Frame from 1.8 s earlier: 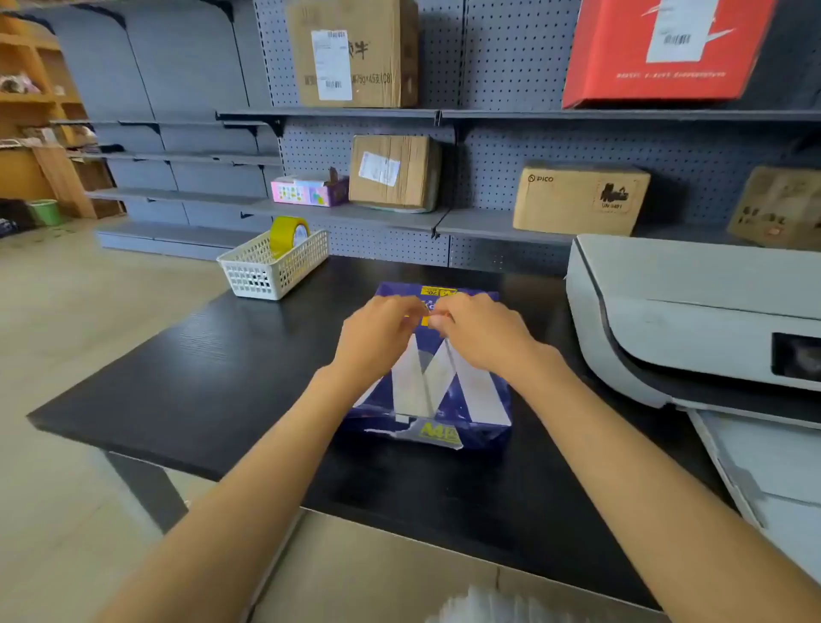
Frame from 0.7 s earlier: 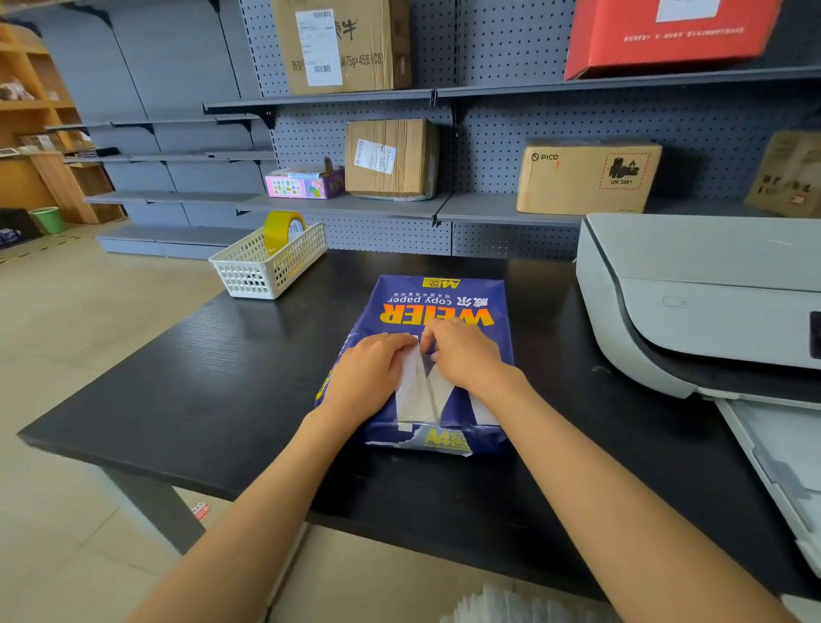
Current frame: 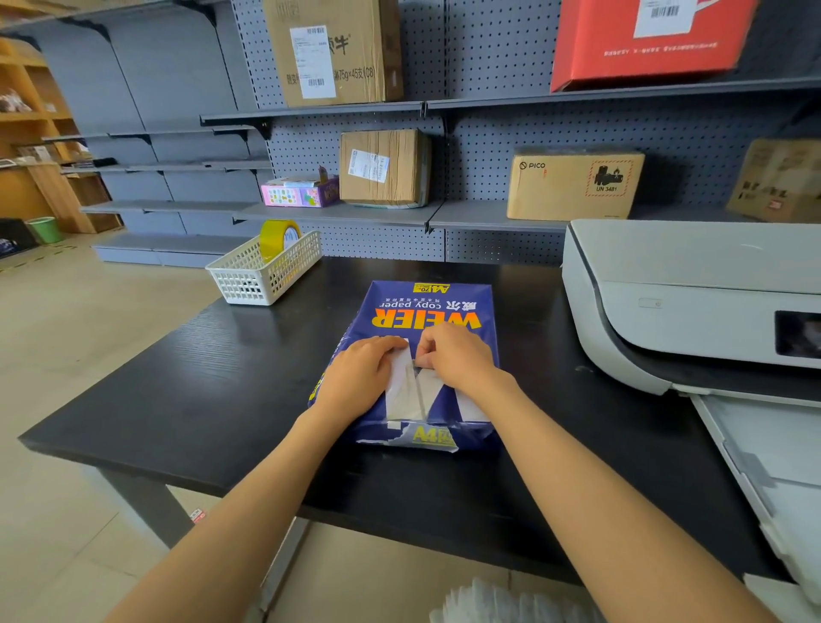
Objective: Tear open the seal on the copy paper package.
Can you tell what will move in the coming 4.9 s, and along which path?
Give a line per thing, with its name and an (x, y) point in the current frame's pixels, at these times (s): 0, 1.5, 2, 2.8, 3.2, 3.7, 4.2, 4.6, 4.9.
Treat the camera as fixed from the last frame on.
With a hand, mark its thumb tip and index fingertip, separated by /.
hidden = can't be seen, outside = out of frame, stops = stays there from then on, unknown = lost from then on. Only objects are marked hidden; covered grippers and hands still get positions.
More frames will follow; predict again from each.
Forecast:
clear sealing tape strip: (407, 399) (409, 409) (411, 412) (414, 418) (412, 421) (416, 435) (419, 453) (426, 464) (423, 485)
right hand: (424, 355)/(420, 362) (442, 391)/(432, 390) (442, 407)/(435, 396) (441, 416)/(437, 406) (439, 424)/(430, 403) (455, 441)/(438, 432) (452, 465)/(437, 447) (460, 476)/(447, 470) (456, 503)/(442, 501)

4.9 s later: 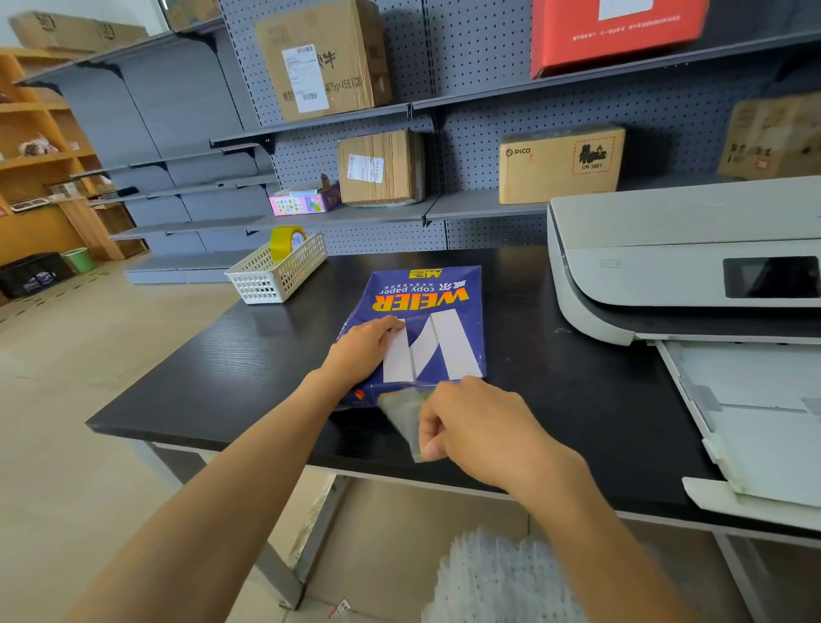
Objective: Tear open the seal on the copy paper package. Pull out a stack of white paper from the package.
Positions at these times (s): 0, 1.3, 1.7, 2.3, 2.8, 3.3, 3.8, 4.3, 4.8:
clear sealing tape strip: (405, 419) (396, 489) (394, 469) stops
left hand: (392, 328)/(401, 321) (401, 426)/(411, 422) (383, 411)/(393, 378) (367, 394)/(368, 351) (363, 386)/(348, 344) (332, 396)/(344, 340) (309, 417)/(329, 389) (301, 424)/(323, 404) (366, 409)/(376, 378)
right hand: (435, 433)/(425, 434) (422, 437)/(410, 444) (428, 403)/(424, 361) (425, 366)/(426, 350) (418, 379)/(425, 349) (431, 381)/(431, 347) (469, 385)/(467, 373) (463, 385)/(455, 393) (412, 393)/(392, 377)

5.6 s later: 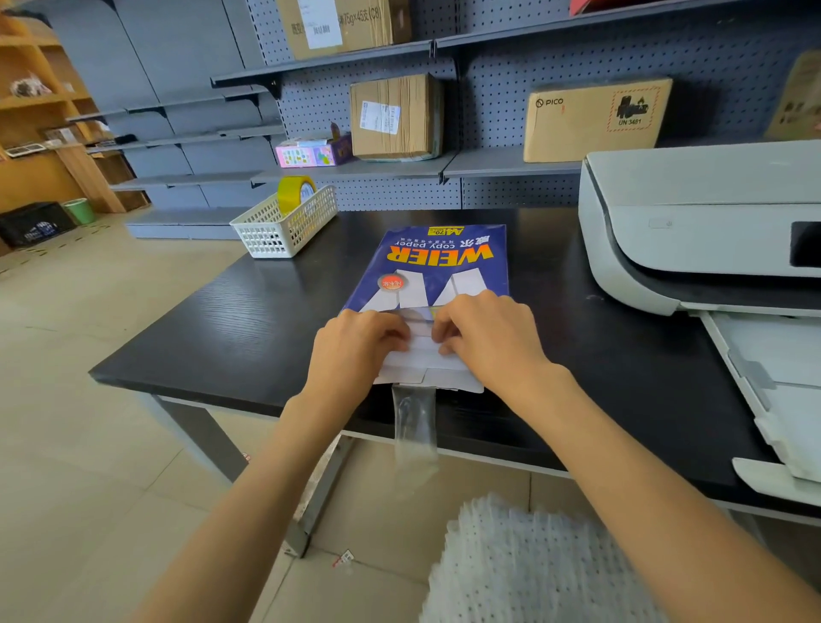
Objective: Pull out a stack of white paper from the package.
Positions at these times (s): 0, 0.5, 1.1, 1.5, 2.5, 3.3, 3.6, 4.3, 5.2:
thin stack of white paper: (421, 344) (422, 341) (422, 340) (422, 339) (422, 345) (423, 347) (426, 348) (434, 343) (425, 363)
left hand: (399, 334)/(406, 336) (401, 338)/(407, 334) (403, 338)/(408, 339) (401, 340)/(406, 339) (387, 356)/(414, 341) (393, 356)/(409, 341) (414, 351)/(416, 345) (401, 352)/(407, 353) (388, 381)/(408, 367)
right hand: (448, 337)/(438, 330) (450, 340)/(437, 335) (441, 338)/(437, 331) (445, 342)/(439, 333) (440, 333)/(436, 327) (440, 338)/(436, 327) (440, 340)/(437, 329) (478, 348)/(462, 338) (488, 369)/(455, 339)

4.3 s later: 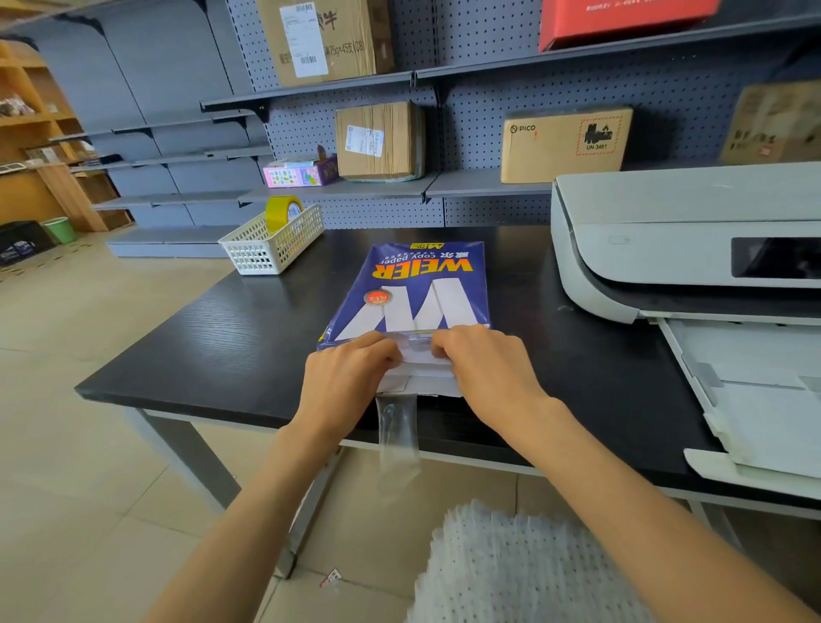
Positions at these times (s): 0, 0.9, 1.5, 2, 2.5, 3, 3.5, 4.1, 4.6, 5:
thin stack of white paper: (416, 352) (406, 371) (382, 397) (394, 416) (399, 409) (405, 441) (414, 468) (414, 548) outside (475, 581)
left hand: (384, 360)/(390, 362) (372, 388)/(391, 374) (329, 376)/(320, 387) (346, 391)/(321, 397) (336, 392)/(327, 396) (337, 433)/(325, 425) (339, 444)/(339, 413) (327, 508)/(330, 487) (300, 585)/(306, 550) (355, 531)/(362, 507)
right hand: (456, 355)/(441, 346) (465, 374)/(434, 347) (478, 412)/(429, 389) (447, 481)/(434, 435) (460, 393)/(478, 387) (479, 407)/(503, 360) (490, 431)/(490, 388) (509, 473)/(498, 431) (537, 526)/(532, 477) (579, 489)/(569, 446)

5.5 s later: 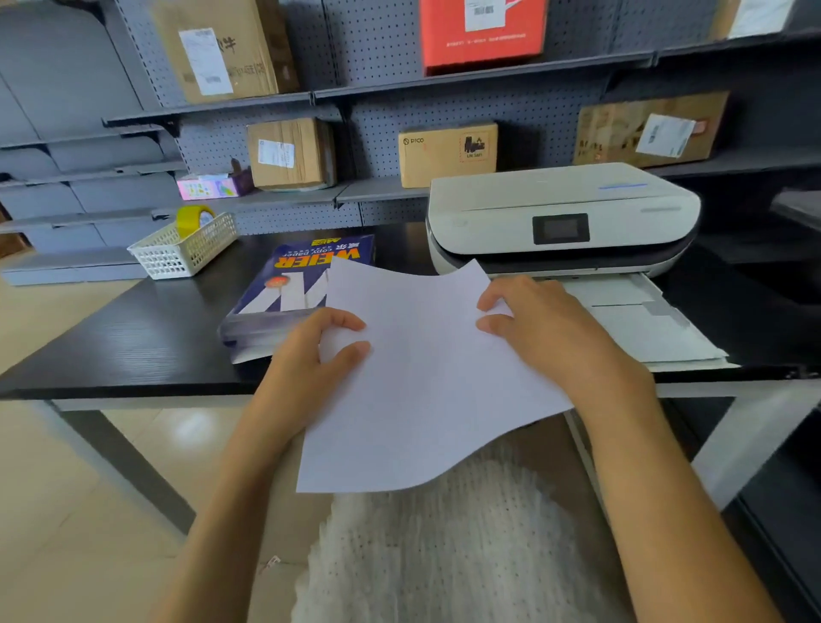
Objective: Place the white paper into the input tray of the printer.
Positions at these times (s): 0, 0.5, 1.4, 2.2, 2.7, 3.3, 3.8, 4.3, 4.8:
thin stack of white paper: (418, 372) (525, 357) (643, 383) (623, 378) (621, 385) (614, 368) (603, 348) (605, 349) (610, 323)
left hand: (363, 342)/(362, 327) (476, 324)/(474, 308) (575, 335)/(568, 336) (548, 329)/(551, 330) (551, 338)/(538, 334) (551, 330)/(537, 326) (544, 315)/(532, 311) (541, 310)/(533, 308) (644, 396)/(634, 369)
right hand: (482, 312)/(483, 301) (597, 314)/(596, 297) (718, 337)/(737, 295) (700, 337)/(713, 324) (694, 345)/(700, 343) (697, 342)/(702, 332) (711, 334)/(708, 326) (653, 348)/(655, 329) (647, 421)/(628, 366)

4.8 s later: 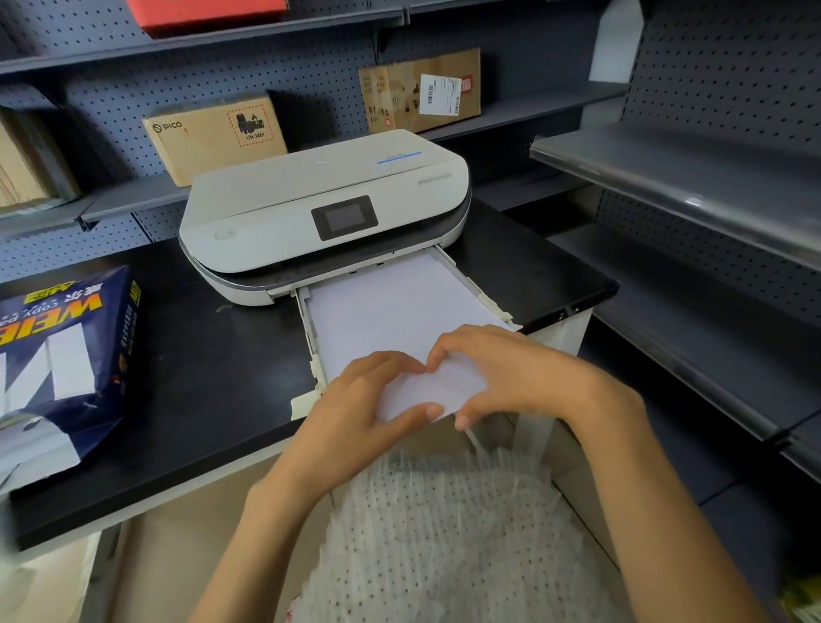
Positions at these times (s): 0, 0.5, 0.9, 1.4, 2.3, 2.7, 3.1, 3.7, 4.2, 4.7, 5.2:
thin stack of white paper: (395, 328) (388, 313) (382, 306) (377, 298) (381, 304) stops
printer input tray: (400, 334) (400, 334) (400, 334) (400, 334) (400, 334) (400, 334) (395, 323) (395, 323) (394, 322) stops
left hand: (437, 404)/(429, 369) (424, 378)/(420, 346) (414, 360)/(412, 325) (404, 348)/(403, 318) (373, 339)/(375, 309) (320, 333)/(307, 300) (320, 331)/(299, 294) (289, 332)/(294, 295) (292, 340)/(308, 306) (370, 383)/(368, 369) (364, 382)/(368, 366)
right hand: (450, 423)/(424, 366) (440, 374)/(427, 352) (432, 352)/(424, 329) (422, 341)/(417, 323) (434, 318)/(425, 302) (459, 289)/(460, 271) (467, 288)/(460, 261) (487, 293)/(465, 276) (447, 302)/(446, 270) (395, 371)/(406, 350) (410, 367)/(402, 344)

